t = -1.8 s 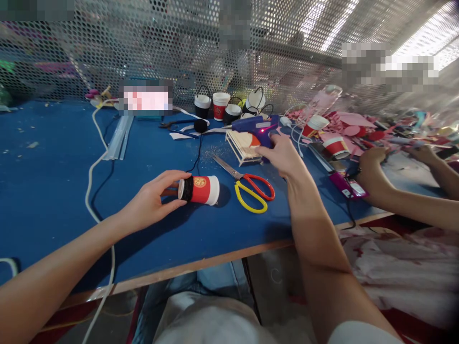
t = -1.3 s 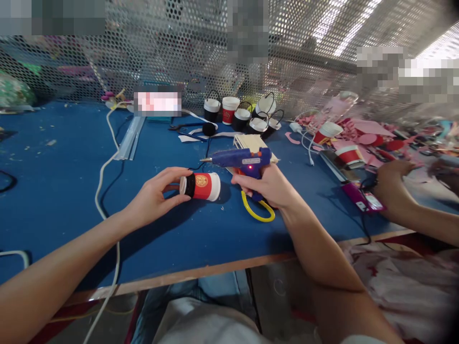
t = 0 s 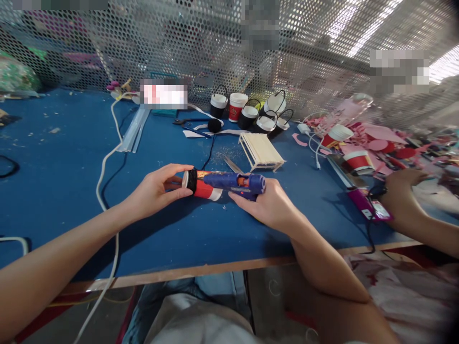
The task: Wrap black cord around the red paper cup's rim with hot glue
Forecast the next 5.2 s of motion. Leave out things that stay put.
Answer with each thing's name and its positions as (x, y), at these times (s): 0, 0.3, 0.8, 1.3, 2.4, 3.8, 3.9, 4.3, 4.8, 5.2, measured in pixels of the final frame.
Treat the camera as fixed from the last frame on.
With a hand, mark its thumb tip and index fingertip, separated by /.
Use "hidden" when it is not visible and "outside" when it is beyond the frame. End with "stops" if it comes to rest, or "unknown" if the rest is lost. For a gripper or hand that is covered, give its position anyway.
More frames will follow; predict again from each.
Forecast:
red paper cup: (202, 187) (202, 188) (202, 188) (203, 189) (206, 191) (207, 191) (208, 192) (212, 200) (213, 200) (215, 203)
blue hot glue gun: (237, 183) (236, 186) (237, 185) (239, 182) (242, 180) (269, 146) (274, 152) stops
black cord: (212, 151) (212, 151) (212, 151) (212, 151) (212, 151) (212, 151) (212, 151) (205, 161) (218, 167) (215, 167)
left hand: (192, 191)/(194, 170) (192, 191)/(194, 170) (192, 193)/(195, 170) (192, 196)/(197, 172) (191, 201)/(199, 175) (194, 199)/(198, 174) (194, 201)/(200, 176) (197, 211)/(207, 185) (199, 208)/(202, 183) (201, 215)/(204, 189)
right hand: (233, 193)/(239, 195) (233, 195)/(241, 199) (234, 196)/(243, 200) (236, 194)/(245, 198) (235, 189)/(243, 194) (271, 144)/(277, 148) (260, 143)/(260, 151) (196, 164)/(199, 175) (215, 156)/(219, 166) (210, 154)/(214, 165)

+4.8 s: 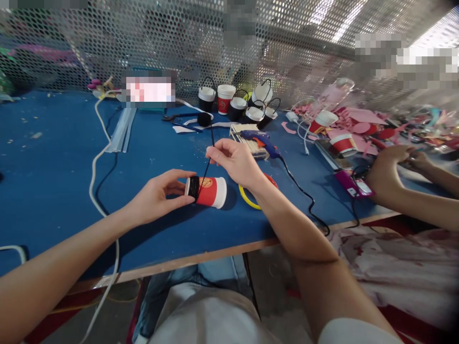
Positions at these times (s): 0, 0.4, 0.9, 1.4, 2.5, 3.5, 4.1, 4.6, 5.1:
red paper cup: (207, 191) (210, 194) (211, 197) (211, 196) (210, 196) (206, 190) (204, 187) (198, 178) (197, 179)
blue hot glue gun: (261, 140) (261, 140) (261, 140) (261, 140) (261, 140) (260, 138) (262, 126) (234, 159) (228, 169)
black cord: (209, 159) (207, 158) (205, 161) (203, 160) (203, 159) (198, 145) stops
left hand: (195, 200)/(196, 176) (197, 206)/(198, 182) (196, 209)/(202, 186) (197, 206)/(198, 179) (195, 207)/(202, 183) (195, 203)/(197, 177) (192, 198)/(195, 174) (188, 189)/(190, 166) (188, 189)/(190, 165)
right hand: (205, 148)/(210, 158) (200, 146)/(206, 157) (198, 159)/(205, 168) (197, 167)/(203, 175) (199, 168)/(205, 176) (267, 146)/(269, 147) (254, 146)/(256, 143) (227, 174)/(228, 173) (226, 180)/(234, 185)

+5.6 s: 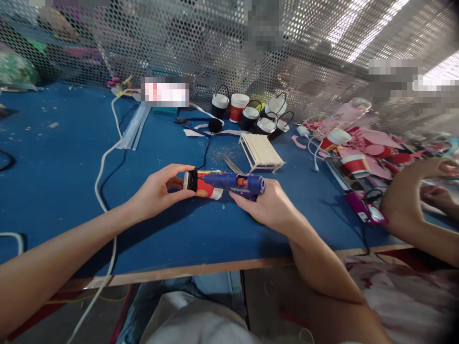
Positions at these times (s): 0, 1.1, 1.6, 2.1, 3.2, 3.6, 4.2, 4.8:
blue hot glue gun: (237, 183) (239, 186) (241, 181) (243, 181) (239, 191) (241, 184) (244, 173) (270, 145)
left hand: (195, 193)/(196, 171) (194, 197)/(199, 173) (194, 198)/(202, 175) (194, 199)/(202, 175) (196, 194)/(196, 172) (196, 200)/(200, 174) stops
right hand: (234, 193)/(241, 197) (237, 196)/(247, 202) (238, 192)/(242, 194) (238, 191)/(239, 191) (238, 201)/(249, 206) (238, 195)/(248, 200) (236, 185)/(238, 185) (269, 144)/(277, 156)

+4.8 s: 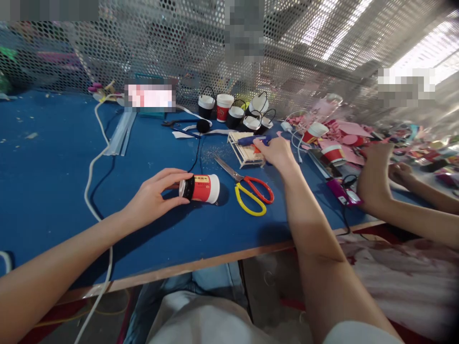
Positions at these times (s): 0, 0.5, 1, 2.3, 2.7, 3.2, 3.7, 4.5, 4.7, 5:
red paper cup: (200, 188) (203, 191) (205, 191) (207, 199) (206, 201) (207, 200) (206, 200) (204, 199) (202, 196) (200, 191)
blue hot glue gun: (256, 141) (261, 149) stops
black cord: (197, 154) (199, 158) (204, 160) (199, 164) (198, 164) (197, 163) (195, 162) (196, 153) stops
left hand: (190, 200)/(194, 177) (191, 204)/(197, 181) (192, 203)/(196, 175) (194, 210)/(200, 185) (195, 206)/(195, 184) (192, 210)/(200, 185) (190, 207)/(205, 185) (190, 207)/(198, 185) (187, 206)/(195, 182) (187, 200)/(192, 179)
right hand: (256, 141)/(264, 152) (196, 161)/(201, 178) (201, 162)/(204, 166) (198, 174)/(201, 178) (197, 176)/(200, 181) (199, 174)/(201, 179) (196, 175)/(198, 180) (212, 152)/(207, 163) (219, 161)/(213, 165) (253, 143)/(254, 157)

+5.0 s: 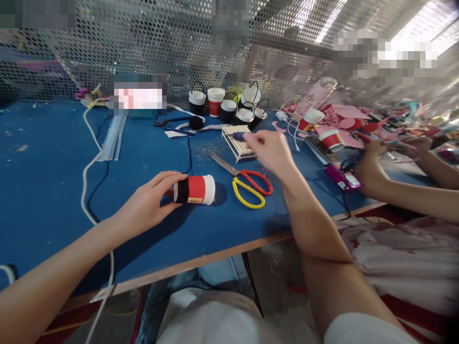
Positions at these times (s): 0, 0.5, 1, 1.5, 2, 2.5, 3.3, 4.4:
blue hot glue gun: (250, 139) (252, 141) (244, 129) (222, 167) (217, 175) (215, 179) (216, 177) (221, 176)
left hand: (183, 200)/(187, 178) (181, 196)/(185, 176) (182, 196)/(184, 173) (179, 194)/(182, 171) (180, 194)/(181, 171) (180, 193)/(180, 171) (181, 194)/(184, 172) (180, 194)/(184, 178)
right hand: (245, 136)/(248, 150) (256, 151)/(259, 148) (242, 154)/(244, 149) (221, 183)/(221, 179) (221, 189)/(227, 191) (223, 190)/(230, 192) (225, 189)/(232, 192) (226, 189)/(231, 190)

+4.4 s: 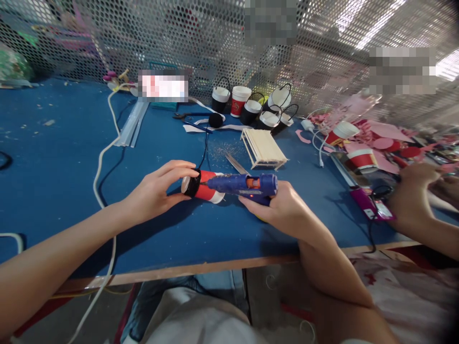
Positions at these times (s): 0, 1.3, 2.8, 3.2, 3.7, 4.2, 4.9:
blue hot glue gun: (245, 185) (245, 183) (243, 187) (242, 191) (243, 181) (243, 171) (271, 136)
right hand: (241, 197)/(246, 199) (241, 196)/(242, 195) (242, 200)/(248, 202) (242, 202)/(250, 206) (240, 194)/(244, 196) (236, 185)/(243, 189) (271, 139)/(277, 143)

